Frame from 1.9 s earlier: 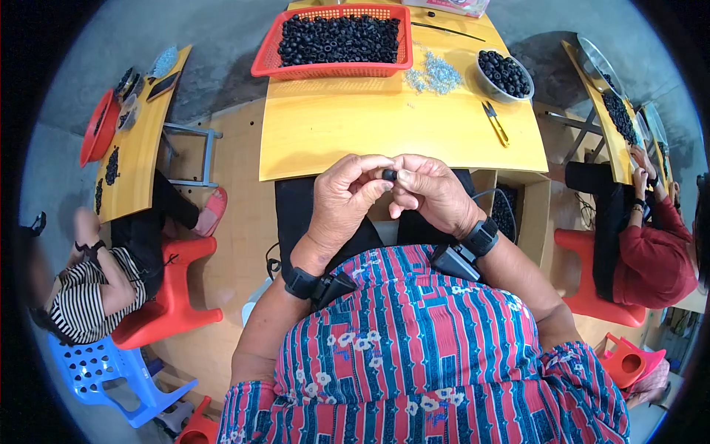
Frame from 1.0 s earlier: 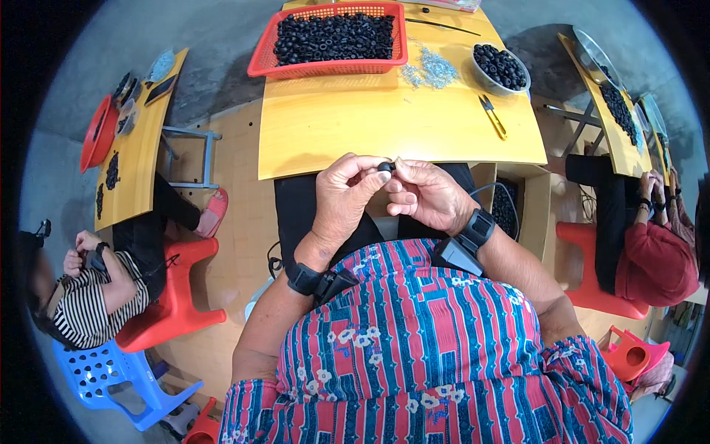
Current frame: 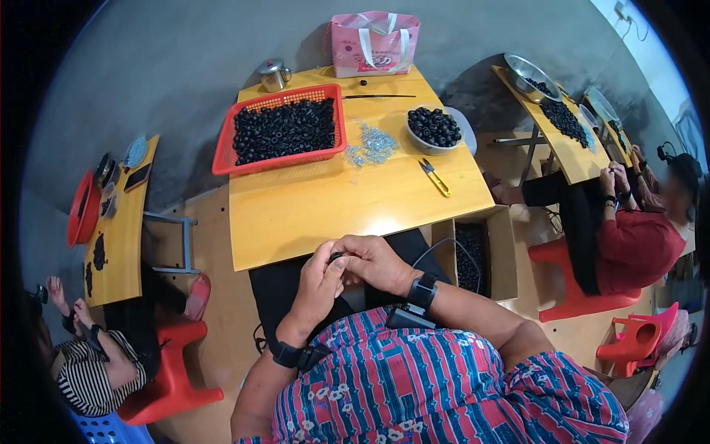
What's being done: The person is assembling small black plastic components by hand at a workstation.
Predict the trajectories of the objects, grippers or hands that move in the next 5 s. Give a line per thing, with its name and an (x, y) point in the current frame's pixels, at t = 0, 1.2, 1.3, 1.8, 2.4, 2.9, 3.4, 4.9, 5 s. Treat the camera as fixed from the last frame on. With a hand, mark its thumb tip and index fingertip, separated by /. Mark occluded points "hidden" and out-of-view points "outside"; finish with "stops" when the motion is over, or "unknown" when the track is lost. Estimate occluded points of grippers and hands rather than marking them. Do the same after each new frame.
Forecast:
small black plastic component: (335, 256) hidden hidden (344, 215) (336, 218) (333, 221) stops
left hand: (343, 257)/(347, 247) (343, 223)/(349, 221) (342, 222)/(349, 218) (341, 218)/(345, 207) (334, 224)/(337, 217) (334, 228)/(332, 221) stops
right hand: (339, 259)/(331, 259) (344, 228)/(340, 230) (343, 228)/(339, 229) (351, 207)/(345, 221) (346, 210)/(336, 216) (341, 217)/(335, 214) (342, 220)/(338, 222) stops

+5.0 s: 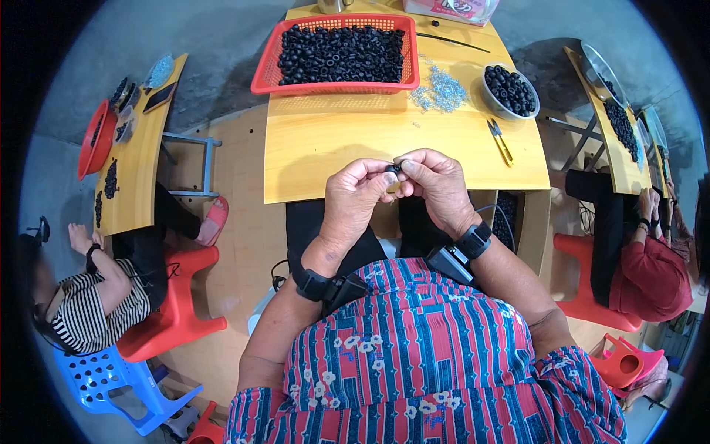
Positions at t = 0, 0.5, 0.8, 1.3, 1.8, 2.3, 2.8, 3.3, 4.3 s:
right hand: (405, 164)/(398, 164) (406, 162)/(399, 161) (404, 162)/(399, 161) (401, 167)/(396, 165) (403, 165)/(393, 162) (405, 161)/(392, 162) (405, 159)/(389, 178) (394, 175)/(388, 176) (388, 178)/(381, 173)

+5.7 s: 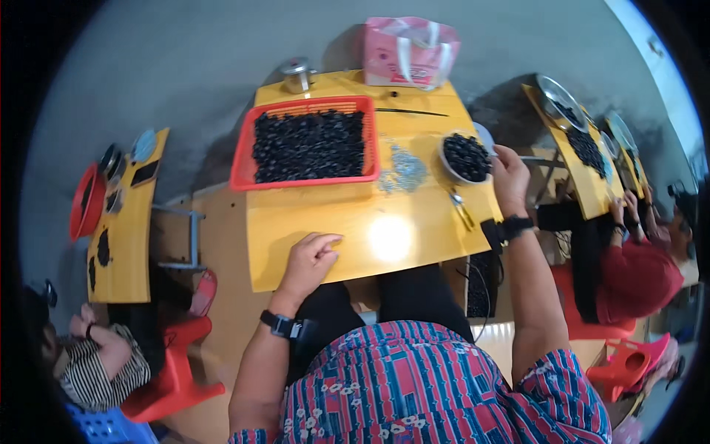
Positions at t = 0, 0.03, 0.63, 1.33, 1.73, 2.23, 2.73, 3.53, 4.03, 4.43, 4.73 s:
small black plastic cap: hidden hidden hidden hidden hidden hidden hidden (355, 231) (357, 251) (353, 238) (351, 235)
left hand: (334, 256)/(338, 241) (334, 257)/(338, 242) (340, 258)/(343, 241) (343, 260)/(345, 244) (343, 260)/(346, 243) (344, 262)/(346, 245) (341, 257)/(344, 241) (340, 245)/(342, 231) (348, 256)/(352, 244) (349, 242)/(355, 236) (349, 238)/(351, 233)
right hand: (488, 157)/(489, 148) (486, 157)/(487, 147) (316, 173)/(300, 168) (309, 177)/(300, 181) (312, 161)/(305, 158) (306, 178)/(292, 174) (307, 175)/(301, 170) (358, 234)/(355, 224) (359, 260)/(363, 251) (375, 237)/(379, 230) (387, 213)/(389, 205)

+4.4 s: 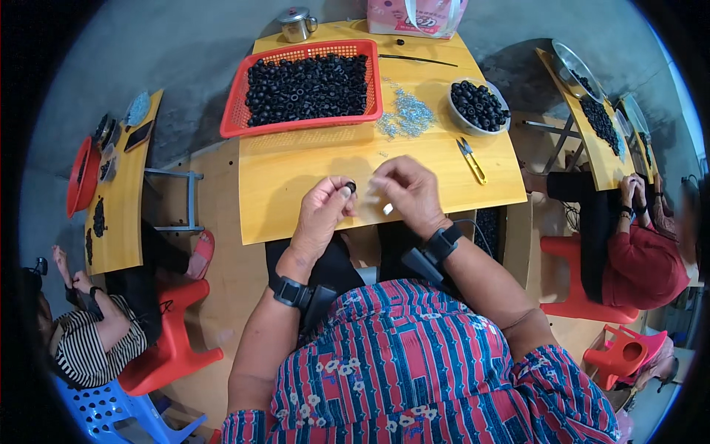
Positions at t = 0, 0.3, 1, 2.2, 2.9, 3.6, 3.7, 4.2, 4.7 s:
small black plastic ring: hidden hidden hidden hidden hidden hidden hidden (337, 110) (363, 172)
left hand: (345, 190)/(352, 185) (345, 187)/(347, 182) (347, 187)/(349, 181) (348, 191)/(351, 186) (357, 199)/(358, 190) (357, 197)/(357, 188) (356, 196)/(357, 188) (353, 193)/(353, 186) (349, 189)/(349, 183)
right hand: (374, 185)/(379, 178) (388, 162)/(390, 153) (378, 169)/(381, 164) (348, 177)/(351, 178) (336, 118)/(323, 116) (338, 118)/(332, 118) (337, 118)/(332, 118) (341, 110)/(329, 109) (367, 174)/(359, 164)

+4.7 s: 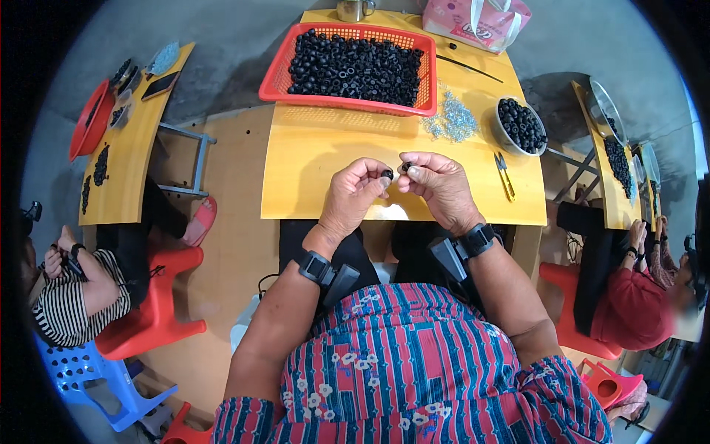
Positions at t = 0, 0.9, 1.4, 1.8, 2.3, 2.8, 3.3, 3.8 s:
small black plastic ring: (406, 166) (399, 171) (398, 174) stops
right hand: (411, 169)/(403, 157) (405, 174)/(395, 163) (404, 177)/(394, 167) (402, 178)/(392, 168) (403, 177)/(393, 168) (402, 175)/(391, 169) (405, 175)/(396, 192) (402, 174)/(396, 188)

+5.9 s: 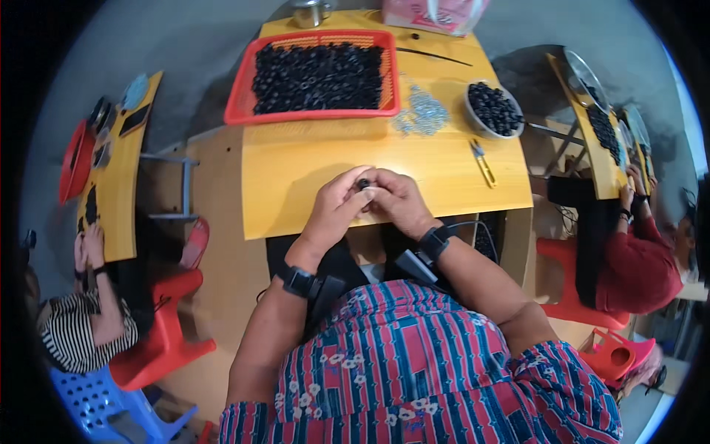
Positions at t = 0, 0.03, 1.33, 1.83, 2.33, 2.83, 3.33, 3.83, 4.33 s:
left hand: (370, 193)/(372, 175) (371, 194)/(373, 173) (369, 196)/(372, 180) (363, 188)/(367, 173) (363, 185)/(364, 176) (362, 185)/(362, 178) stops
right hand: (367, 189)/(358, 187) (368, 189)/(359, 185) (368, 197)/(362, 187) (377, 173)/(368, 186) (376, 169)/(367, 186) (372, 171)/(362, 178) stops

